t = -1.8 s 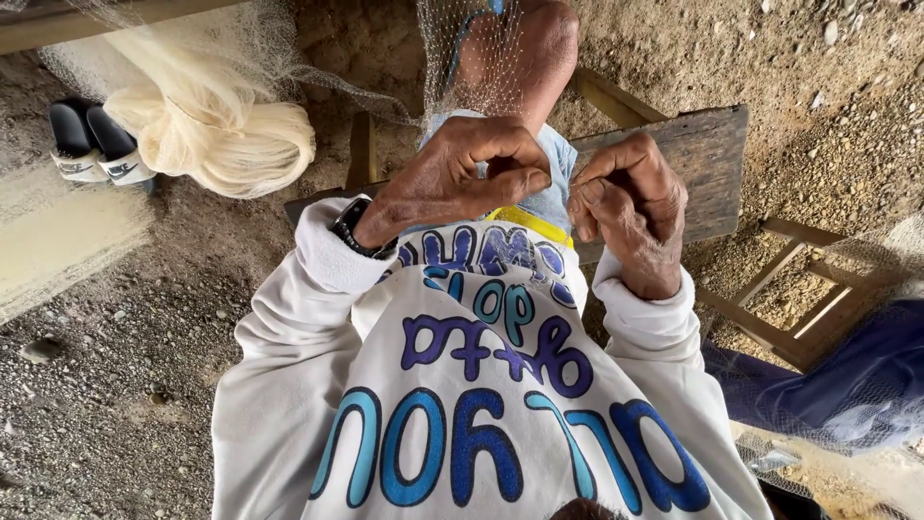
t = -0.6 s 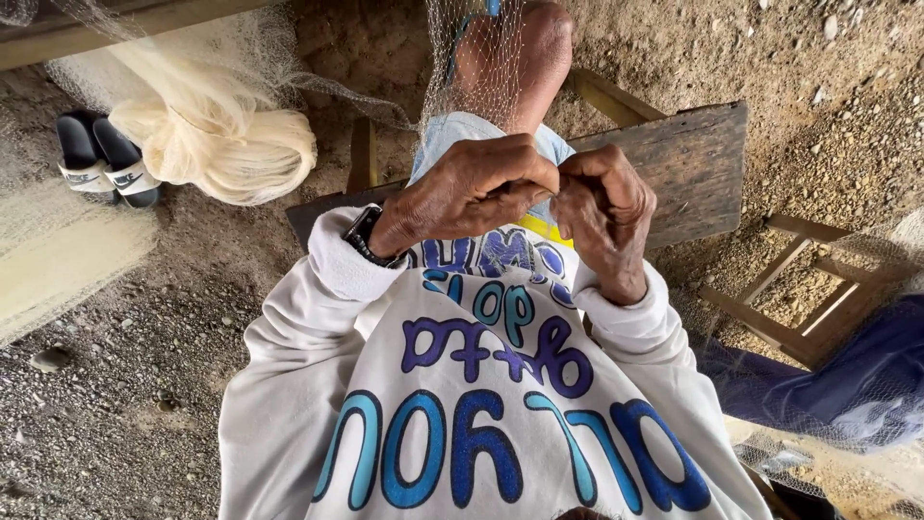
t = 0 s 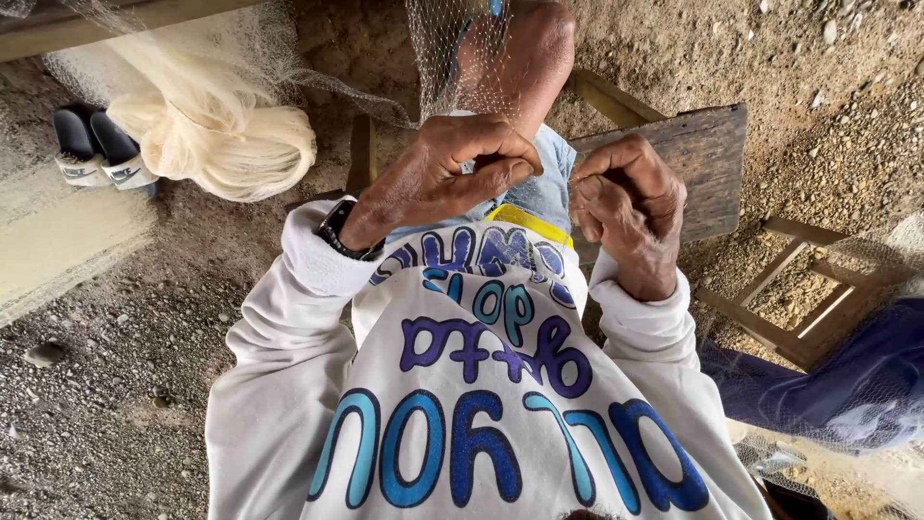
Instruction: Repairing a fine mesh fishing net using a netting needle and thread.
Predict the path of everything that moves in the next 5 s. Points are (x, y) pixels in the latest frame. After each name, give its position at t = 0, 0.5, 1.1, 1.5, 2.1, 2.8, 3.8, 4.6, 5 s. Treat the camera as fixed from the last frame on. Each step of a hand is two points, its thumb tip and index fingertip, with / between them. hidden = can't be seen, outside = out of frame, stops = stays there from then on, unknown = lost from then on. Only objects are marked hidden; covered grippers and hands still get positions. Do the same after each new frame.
fine white mesh fishing net: (462, 72) (465, 80) (450, 80) (469, 82) (466, 83) (459, 82) (438, 76) (446, 78) (454, 80)
left hand: (538, 174)/(537, 178) (550, 182)/(550, 186) (532, 171)/(539, 181) (536, 185)/(542, 191) (535, 189)/(538, 191) (525, 176)/(535, 180) (512, 161)/(533, 158) (534, 164)/(533, 172) (535, 178)/(540, 179)
right hand: (586, 185)/(578, 173) (587, 169)/(573, 175) (551, 192)/(548, 163) (561, 179)/(555, 179) (586, 156)/(572, 159) (554, 178)/(555, 173) (565, 176)/(562, 174) (536, 193)/(543, 178) (557, 173)/(558, 174)

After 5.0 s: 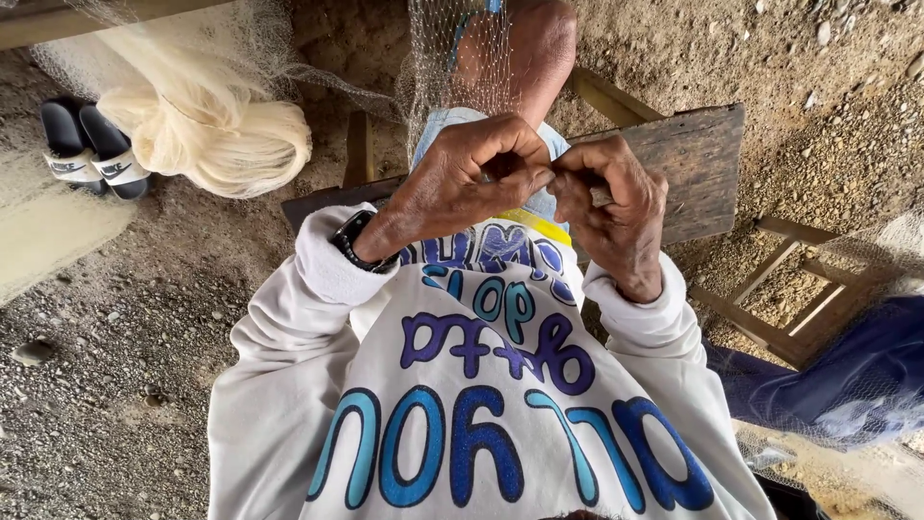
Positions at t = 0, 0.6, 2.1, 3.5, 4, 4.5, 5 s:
fine white mesh fishing net: (461, 72) (473, 76) (448, 78) (442, 75) (430, 74) (444, 73) (452, 74)
left hand: (542, 173)/(548, 174) (547, 178)/(557, 185) (539, 168)/(542, 171) (525, 164)/(539, 157) (517, 155)/(520, 165) (530, 154)/(530, 166) (534, 159)/(537, 170)
right hand: (563, 169)/(564, 169) (567, 170)/(561, 167) (616, 138)/(583, 146) (566, 171)/(557, 166) (574, 165)/(565, 167) (522, 178)/(533, 168) (558, 165)/(555, 164)

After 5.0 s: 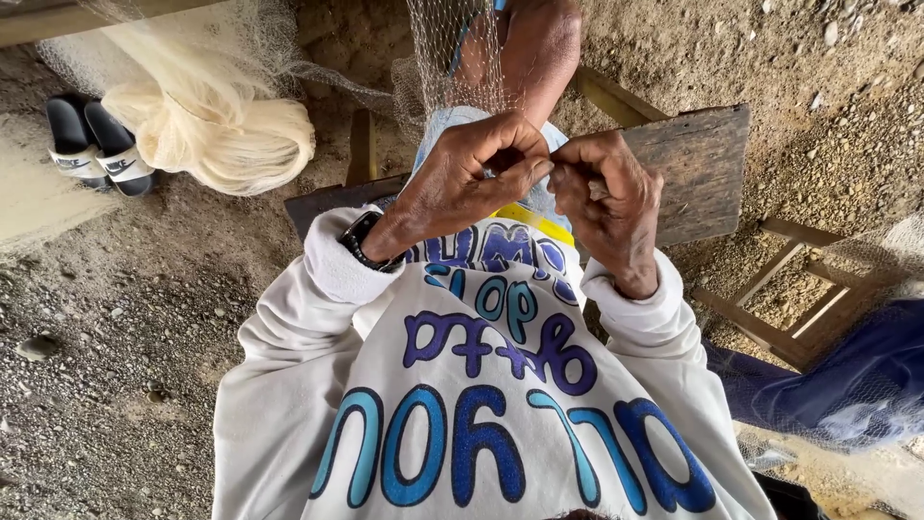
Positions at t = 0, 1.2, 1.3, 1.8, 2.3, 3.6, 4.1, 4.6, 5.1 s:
fine white mesh fishing net: (458, 72) (435, 69) (438, 70) (450, 64) (445, 67) (421, 63) (431, 60) (435, 67) (445, 75)
left hand: (539, 159)/(542, 169) (533, 172)/(535, 178) (540, 168)/(539, 174) (538, 153)/(540, 156) (542, 158)/(545, 162) (514, 159)/(538, 148) (534, 153)/(532, 166) (535, 153)/(533, 163) (531, 166)/(544, 167)
right hand: (563, 164)/(560, 164) (575, 178)/(563, 162) (562, 190)/(557, 161) (550, 169)/(568, 130) (559, 168)/(556, 159) (580, 175)/(572, 169) (543, 189)/(547, 169) (547, 172)/(551, 162) (566, 152)/(560, 158)

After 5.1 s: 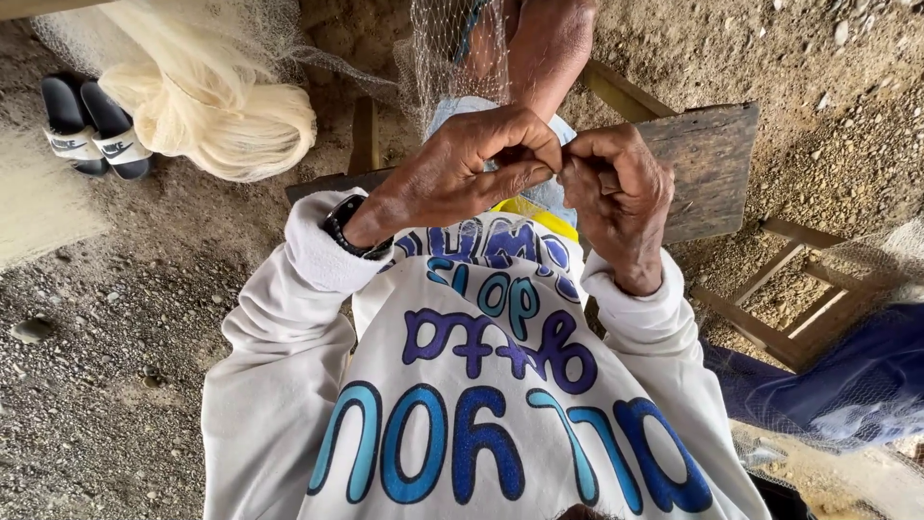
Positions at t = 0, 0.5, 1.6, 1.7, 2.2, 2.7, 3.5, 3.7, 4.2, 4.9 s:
fine white mesh fishing net: (459, 69) (432, 66) (463, 74) (464, 74) (437, 51) (444, 58) (479, 67) (471, 63) (444, 61) (441, 62)
left hand: (547, 166)/(559, 167) (536, 150)/(548, 148) (547, 174)/(548, 176) (549, 177)/(552, 177) (537, 160)/(560, 147) (560, 159)/(552, 167) (564, 182)/(572, 184) (565, 180)/(579, 173) (552, 152)/(571, 151) (533, 162)/(540, 168)
right hand: (579, 151)/(574, 157) (592, 162)/(582, 161) (575, 160)/(573, 167) (578, 162)/(571, 169) (597, 174)/(589, 170) (556, 179)/(566, 164) (590, 163)/(584, 167) (600, 159)/(588, 164) (591, 159)/(590, 167) (618, 147)/(607, 157)

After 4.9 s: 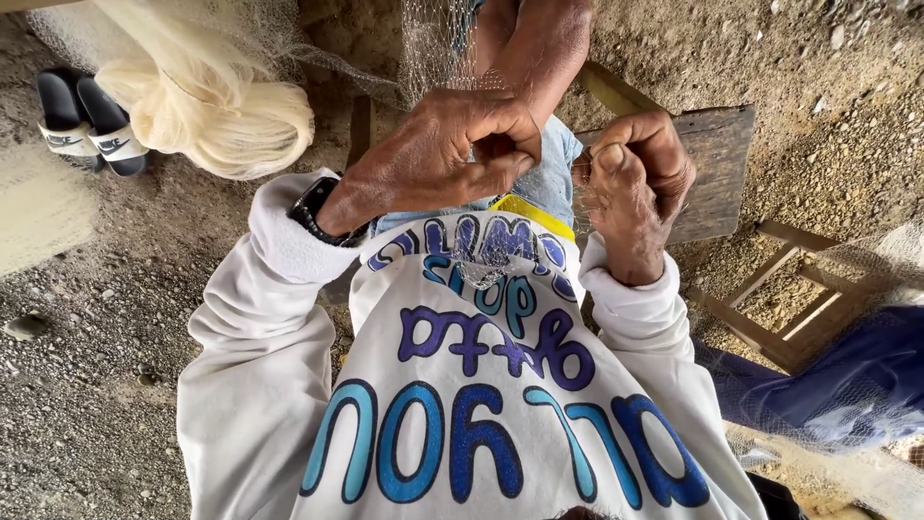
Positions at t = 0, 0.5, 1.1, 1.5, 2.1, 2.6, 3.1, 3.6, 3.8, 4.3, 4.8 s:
fine white mesh fishing net: (437, 58) (439, 54) (436, 49) (445, 38) (444, 45) (450, 53) (475, 60) (474, 46) (462, 47) (448, 32) (460, 31)
left hand: (529, 158)/(535, 164) (527, 142)/(519, 154) (536, 148)/(530, 161) (542, 138)/(537, 152) (545, 147)/(538, 161) (539, 164)/(532, 174) (549, 170)/(564, 174) (556, 146)/(564, 146) (547, 139)/(568, 130) (531, 133)/(555, 129) (552, 141)/(547, 149)
right hand: (613, 144)/(602, 154) (639, 138)/(618, 151) (538, 204)/(546, 166) (543, 205)/(546, 196) (574, 186)/(587, 107) (556, 168)/(563, 164) (571, 158)/(565, 157) (589, 156)/(585, 157) (598, 156)/(594, 151) (615, 174)/(600, 155) (606, 176)/(597, 156)

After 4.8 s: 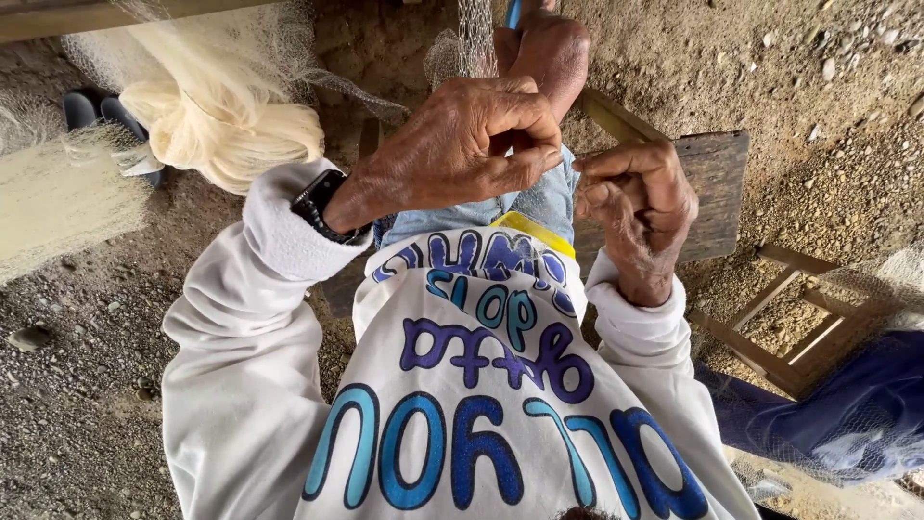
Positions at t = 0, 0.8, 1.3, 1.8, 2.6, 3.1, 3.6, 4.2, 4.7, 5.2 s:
fine white mesh fishing net: (471, 51) (483, 57) (499, 68) (493, 63) (477, 58) (464, 56) (484, 59) (495, 66) (499, 66) (477, 57)
left hand: (554, 151)/(549, 158) (564, 157)/(549, 163) (560, 174)/(572, 178) (550, 159)/(556, 164) (544, 151)/(548, 158) (538, 146)/(544, 145) (544, 162)/(542, 161) (549, 164)/(546, 169) (554, 170)/(562, 166) (543, 160)/(545, 164)
right hand: (605, 184)/(596, 167) (568, 167)/(573, 172) (578, 163)/(576, 172) (578, 173)/(574, 175) (680, 121)/(662, 109) (552, 171)/(556, 170) (570, 163)/(568, 165) (566, 162)/(569, 169) (580, 156)/(574, 161) (587, 168)/(585, 165)

